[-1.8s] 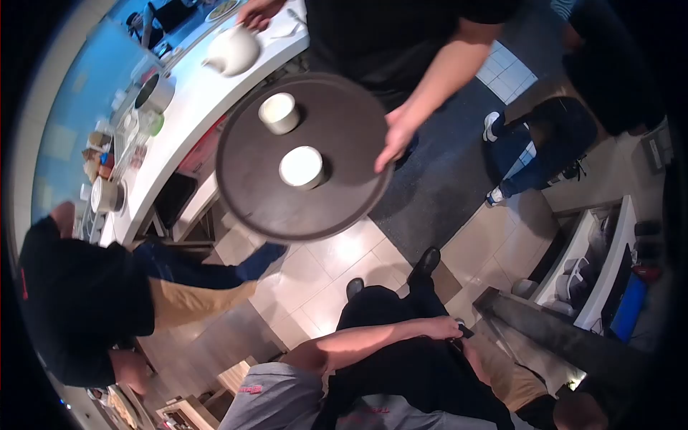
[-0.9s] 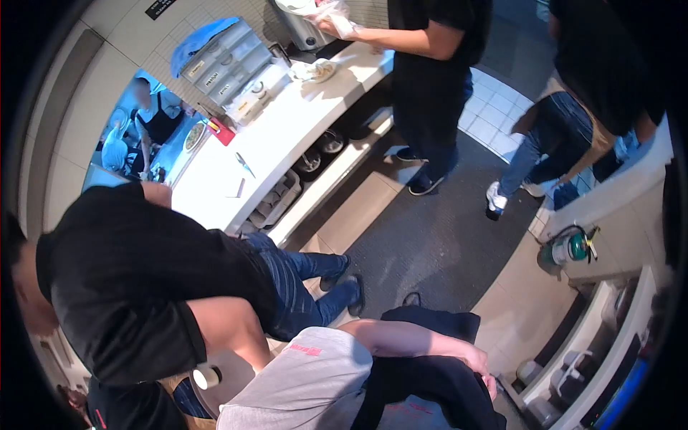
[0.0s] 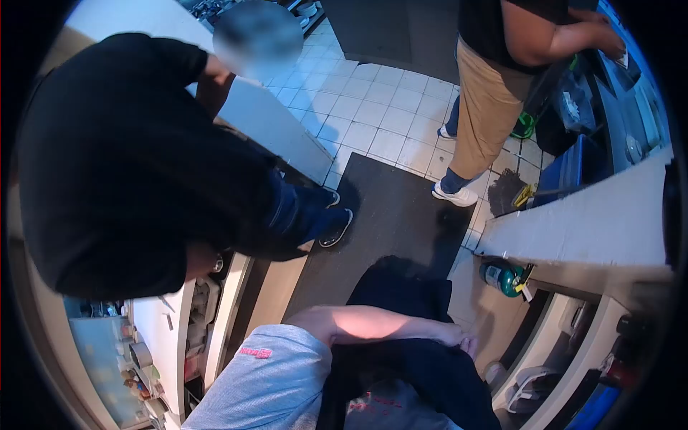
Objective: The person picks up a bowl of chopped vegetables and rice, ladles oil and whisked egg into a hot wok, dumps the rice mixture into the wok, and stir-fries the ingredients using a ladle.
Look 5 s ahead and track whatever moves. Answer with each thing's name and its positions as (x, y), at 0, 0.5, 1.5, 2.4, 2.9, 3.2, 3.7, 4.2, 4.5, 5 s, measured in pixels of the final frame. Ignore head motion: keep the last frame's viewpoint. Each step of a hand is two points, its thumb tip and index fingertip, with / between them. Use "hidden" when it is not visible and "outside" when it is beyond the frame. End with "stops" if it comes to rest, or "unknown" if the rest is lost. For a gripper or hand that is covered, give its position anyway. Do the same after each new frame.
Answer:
left hand: (477, 334)/(457, 345) (459, 161)/(448, 172) (325, 18)/(326, 24) (238, 30)/(240, 33) (220, 47)/(226, 49) (198, 58)/(202, 57) (193, 71)/(196, 72) (177, 73)/(180, 74) (168, 84)/(171, 85) (158, 95)/(160, 96)
right hand: (465, 335)/(463, 337) (450, 175)/(457, 182) (372, 17)/(377, 21) (269, 7)/(274, 9) (210, 18)/(212, 19) (224, 30)/(229, 30) (204, 44)/(207, 45) (213, 47)/(215, 46) (197, 55)/(199, 55) (181, 63)/(183, 63)

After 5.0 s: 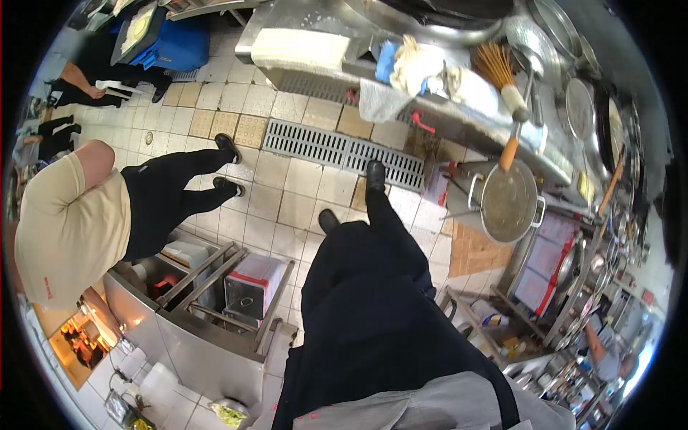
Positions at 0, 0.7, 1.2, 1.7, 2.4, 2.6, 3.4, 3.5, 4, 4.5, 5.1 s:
metal ladle with wooden handle: (522, 113) (522, 113) (522, 113) (522, 113) (522, 113) (522, 113) (522, 113) (522, 113) (522, 113) (522, 113) (540, 103)
left hand: (296, 303)/(296, 302) (316, 287)/(314, 286) (326, 292)/(325, 286) (290, 316)/(303, 300) (211, 387)/(213, 378) (199, 337)/(204, 328) (272, 267)/(266, 264) (279, 260)/(273, 256) (267, 250)/(263, 247) (270, 262)/(267, 259) (221, 249)/(223, 240)
right hand: (435, 303)/(431, 306) (430, 159)/(432, 155) (409, 159)/(399, 156) (381, 207)/(365, 194) (388, 191)/(400, 174) (403, 166)/(418, 152) (414, 130)/(416, 123) (414, 130)/(416, 122) (414, 140)/(427, 122) (501, 190)/(476, 182) (529, 142)/(529, 147)

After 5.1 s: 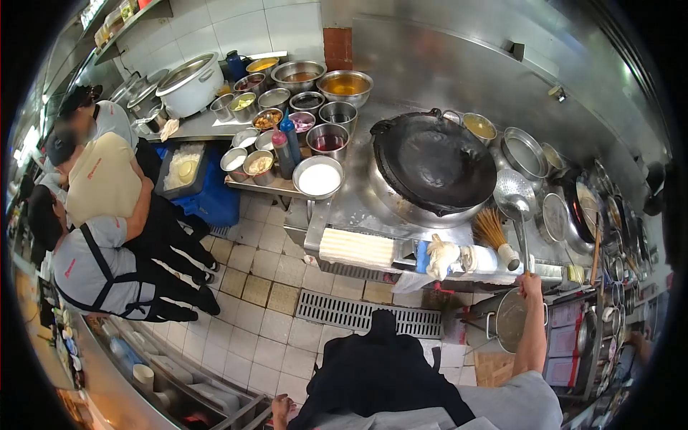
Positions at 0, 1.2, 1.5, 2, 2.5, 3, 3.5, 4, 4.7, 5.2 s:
steel bowl of chopped vegetables and rice: hidden hidden hidden hidden outside outside (151, 329) (150, 269) (156, 236) (160, 235)
long metal seasoning spoon: (261, 168) (261, 168) (261, 168) (261, 168) (261, 168) (261, 168) (292, 215) (289, 230) (289, 247) (289, 246)
left hand: (287, 400)/(286, 393) outside outside outside outside outside (159, 360)/(160, 352) (141, 300)/(147, 292) (141, 269)/(150, 262) (142, 264)/(151, 257)
right hand: (520, 277)/(521, 280) (389, 362)/(391, 348) (405, 356)/(412, 342) (374, 415)/(375, 404) outside/(359, 425) (255, 333)/(256, 320) (214, 260)/(225, 251) (206, 248)/(209, 242) (215, 239)/(214, 232) (214, 238)/(217, 234)

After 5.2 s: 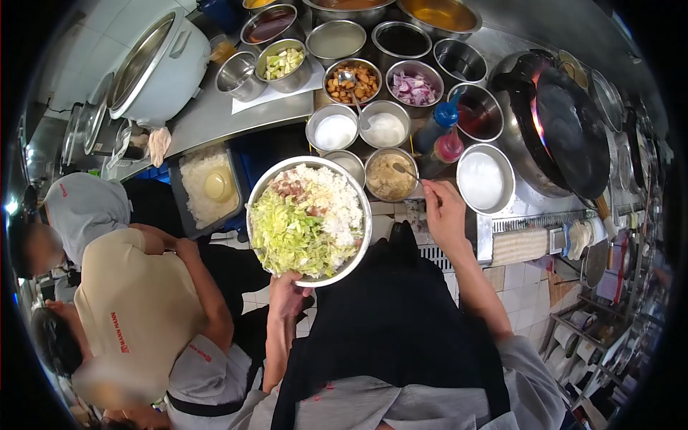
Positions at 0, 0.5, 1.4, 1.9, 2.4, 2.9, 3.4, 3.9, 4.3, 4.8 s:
steel bowl of chopped vegetables and rice: (308, 221) (301, 225) (279, 237) (275, 237) (282, 227) (277, 217) (273, 204) (271, 192) (270, 188) (278, 180)
long metal seasoning spoon: (413, 175) (422, 177) (360, 176) (365, 180) (363, 183) (356, 145) (363, 148) (352, 149) (369, 150) (395, 153)
left hand: (297, 273)/(299, 256) (292, 277)/(294, 260) (277, 285)/(280, 272) (275, 283)/(279, 274) (278, 275)/(280, 261) (272, 266)/(274, 253) (266, 255)/(269, 241) (262, 242)/(266, 229) (259, 237)/(264, 225) (261, 233)/(265, 219)
right hand: (430, 189)/(427, 183) (453, 182)/(443, 178) (371, 185)/(369, 180) (389, 176)/(379, 175) (374, 180)/(368, 180) (363, 148)/(360, 144) (372, 137)/(363, 136) (354, 139)/(352, 137) (384, 136)/(376, 133) (402, 142)/(400, 143)

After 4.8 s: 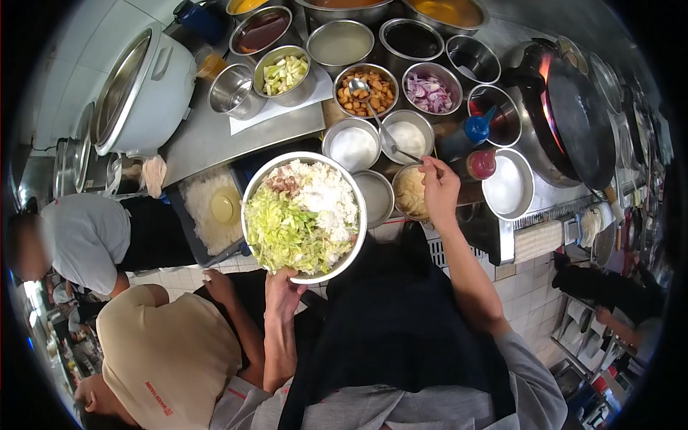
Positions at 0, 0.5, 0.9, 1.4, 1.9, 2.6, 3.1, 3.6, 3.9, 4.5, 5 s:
steel bowl of chopped vegetables and rice: (304, 217) (320, 214) (340, 235) (342, 263) (349, 279) outside hidden hidden hidden hidden hidden
long metal seasoning spoon: (411, 157) (424, 188) (422, 192) (349, 94) stops
metal ladle with wooden handle: hidden hidden hidden hidden hidden hidden (599, 120) (578, 66) (564, 40) outside outside
left hand: (293, 271)/(293, 254) (300, 269)/(302, 249) (329, 291)/(329, 272) (349, 314)/(345, 300) (372, 322)/(364, 311) outside unknown
right hand: (430, 163)/(426, 160) (474, 208)/(462, 199) (430, 215)/(431, 205) (437, 259)/(437, 237) (412, 206)/(408, 197) (470, 216)/(465, 204) unknown

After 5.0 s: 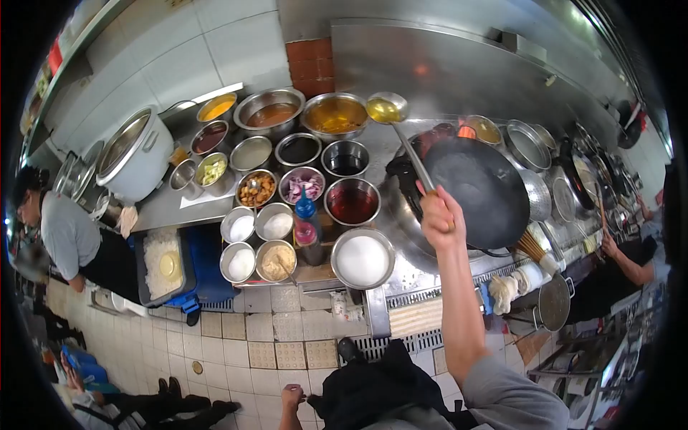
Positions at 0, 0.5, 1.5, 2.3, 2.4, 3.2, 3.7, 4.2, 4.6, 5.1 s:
metal ladle with wooden handle: (407, 148) (501, 229) (406, 166) (191, 116) (187, 119) (193, 118) (199, 110) (352, 139) (508, 242) (542, 261)
left hand: (299, 388)/(299, 386) (316, 407)/(316, 405) (258, 360)/(259, 357) (249, 378)/(251, 385) (250, 382)/(253, 389) (239, 372)/(242, 380) (242, 369)/(246, 369) (258, 359)/(260, 357) (302, 384)/(302, 381) (343, 388)/(342, 386)
right hand: (442, 189)/(427, 184) (510, 255)/(509, 260) (430, 222)/(426, 218) (204, 128)/(206, 128) (199, 131)/(201, 131) (202, 113)/(201, 122) (217, 109)/(207, 116) (388, 183)/(366, 173) (518, 271)/(515, 272) (541, 313)/(540, 298)

